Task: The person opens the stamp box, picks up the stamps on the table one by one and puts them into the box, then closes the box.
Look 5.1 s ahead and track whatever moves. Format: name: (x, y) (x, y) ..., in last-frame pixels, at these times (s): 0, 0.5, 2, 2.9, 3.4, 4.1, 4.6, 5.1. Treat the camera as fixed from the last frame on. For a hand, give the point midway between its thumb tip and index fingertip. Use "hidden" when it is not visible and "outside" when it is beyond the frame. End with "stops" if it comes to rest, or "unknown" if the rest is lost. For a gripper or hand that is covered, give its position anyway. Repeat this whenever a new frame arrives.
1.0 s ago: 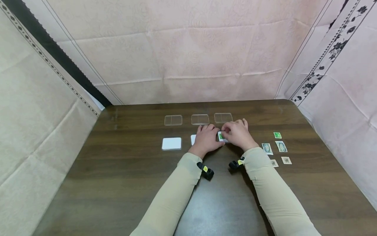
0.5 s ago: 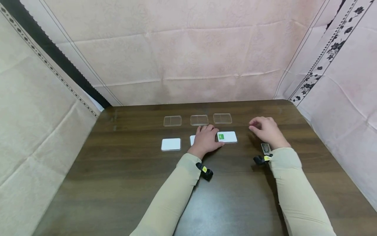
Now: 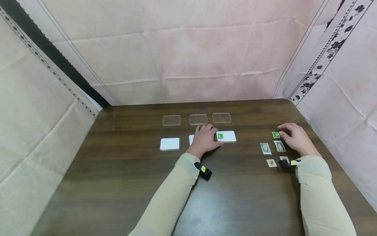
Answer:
small green stamp: (276, 134) (275, 134) (275, 134) (276, 130) (272, 128) (253, 127) (237, 131) (231, 135)
right hand: (277, 130) (275, 133) (275, 134) (278, 128) (275, 126) (255, 124) (238, 128) (230, 132)

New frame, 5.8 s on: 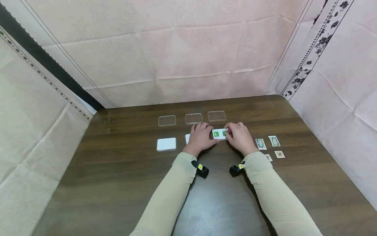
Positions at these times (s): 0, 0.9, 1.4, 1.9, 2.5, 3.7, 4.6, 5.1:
large stamp with oval design: (261, 144) (261, 144) (261, 144) (261, 144) (261, 143) (259, 137) (229, 133) (215, 133)
left hand: (215, 134) (212, 133) (192, 136) (190, 137) stops
right hand: (224, 131) (230, 129) (251, 131) (263, 139) (260, 143) (257, 136) (228, 131) (214, 131)

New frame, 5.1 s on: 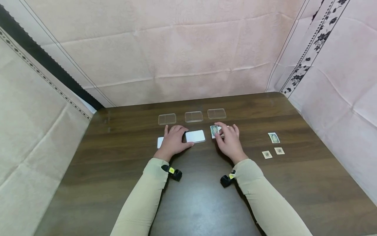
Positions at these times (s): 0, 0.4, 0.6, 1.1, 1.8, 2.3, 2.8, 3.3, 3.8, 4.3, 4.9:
large stamp with oval design: (215, 131) (201, 132) (195, 132) (189, 135) stops
right hand: (214, 129) (200, 129) (195, 130) (189, 132) (190, 132) (190, 132) (199, 126) (228, 120) (266, 126) (274, 136) (273, 136)

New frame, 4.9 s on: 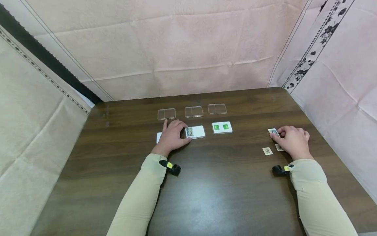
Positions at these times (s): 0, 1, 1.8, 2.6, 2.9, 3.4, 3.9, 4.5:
large stamp with oval design: (274, 133) (270, 132) (272, 129) (240, 121) (230, 119) (215, 123) (202, 129) (199, 130)
right hand: (274, 133) (274, 131) (274, 124) (243, 117) (232, 116) (216, 119) (204, 124) (200, 129)

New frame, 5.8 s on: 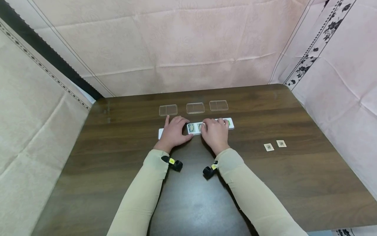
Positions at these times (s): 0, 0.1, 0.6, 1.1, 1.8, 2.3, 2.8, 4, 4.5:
small beige stamp: (269, 147) (269, 147) (269, 147) (269, 147) (269, 147) (268, 147) (269, 146) (249, 135) (222, 131)
left hand: (190, 128) (189, 127) (177, 127) (165, 131) (164, 133) (163, 133) unknown
right hand: (202, 124) (204, 124) (221, 123) (245, 125) (270, 145) (268, 147) (270, 147) (250, 133) (223, 129)

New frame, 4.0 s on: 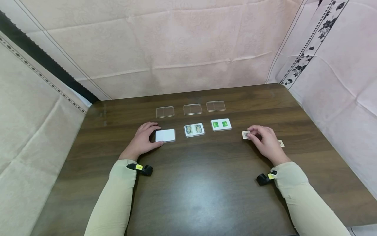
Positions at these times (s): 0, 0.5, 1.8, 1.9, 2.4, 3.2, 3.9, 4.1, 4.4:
small beige stamp: (246, 135) (220, 132) (164, 134) (163, 134) (161, 134) stops
right hand: (247, 133) (220, 130) (160, 132) stops

